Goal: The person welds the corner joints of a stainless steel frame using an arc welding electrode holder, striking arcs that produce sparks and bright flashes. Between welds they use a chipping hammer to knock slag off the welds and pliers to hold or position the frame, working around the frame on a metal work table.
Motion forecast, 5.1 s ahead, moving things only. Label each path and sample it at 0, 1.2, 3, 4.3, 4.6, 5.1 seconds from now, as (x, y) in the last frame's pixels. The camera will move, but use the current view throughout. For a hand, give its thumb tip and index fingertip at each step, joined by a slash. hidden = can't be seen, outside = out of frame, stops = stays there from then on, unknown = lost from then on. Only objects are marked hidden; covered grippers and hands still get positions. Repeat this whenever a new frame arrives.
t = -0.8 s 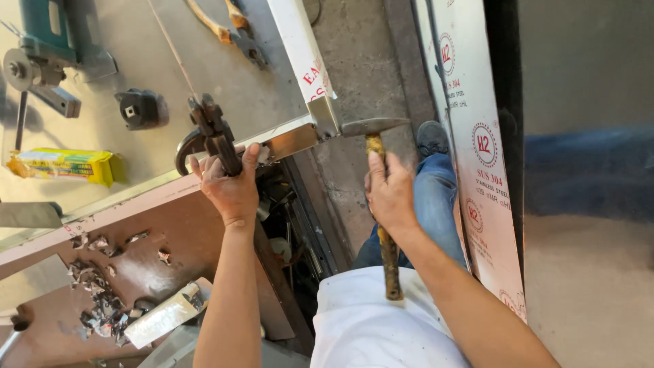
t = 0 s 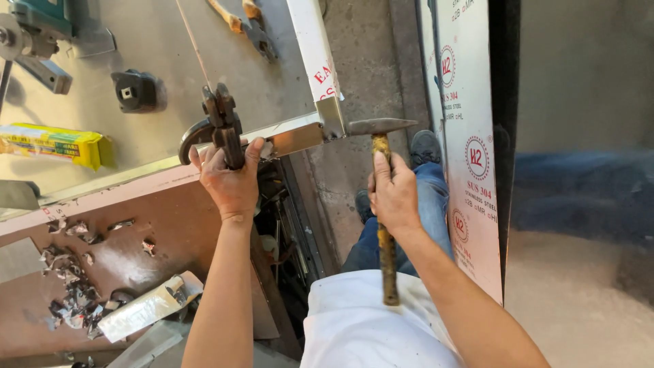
yellow-handled chipping hammer: (384, 194) (447, 175) outside outside stops
black welding electrode holder: (225, 128) (226, 140) (340, 108) outside outside outside
square steel tube with white film: (314, 53) (314, 53) (314, 53) outside outside outside
left hand: (261, 141)/(246, 147) (262, 136)/(250, 145) (384, 32)/(389, 41) outside outside outside
right hand: (383, 152)/(377, 164) (404, 186)/(389, 179) outside outside outside outside

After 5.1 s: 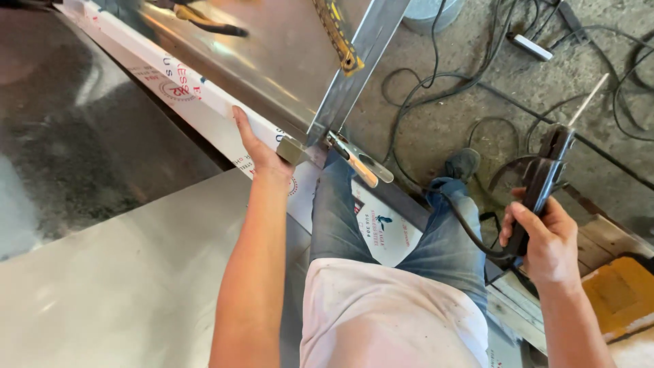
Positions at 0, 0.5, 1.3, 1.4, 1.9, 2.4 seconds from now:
black welding electrode holder: (538, 192) (497, 187) (439, 214) (439, 216) (390, 188) (351, 143)
square steel tube with white film: (186, 80) (184, 75) (192, 82) (193, 81) (200, 79) (192, 79)
left hand: (232, 113)/(255, 95) (255, 107)/(281, 118) (256, 103)/(274, 94) (258, 104)/(272, 91) (261, 101)/(273, 94) (262, 106)/(269, 93)
right hand: (516, 206)/(515, 194) (472, 197)/(474, 189) (416, 220)/(421, 212) (414, 222)/(419, 216) (358, 195)/(362, 194) (327, 164)/(338, 152)

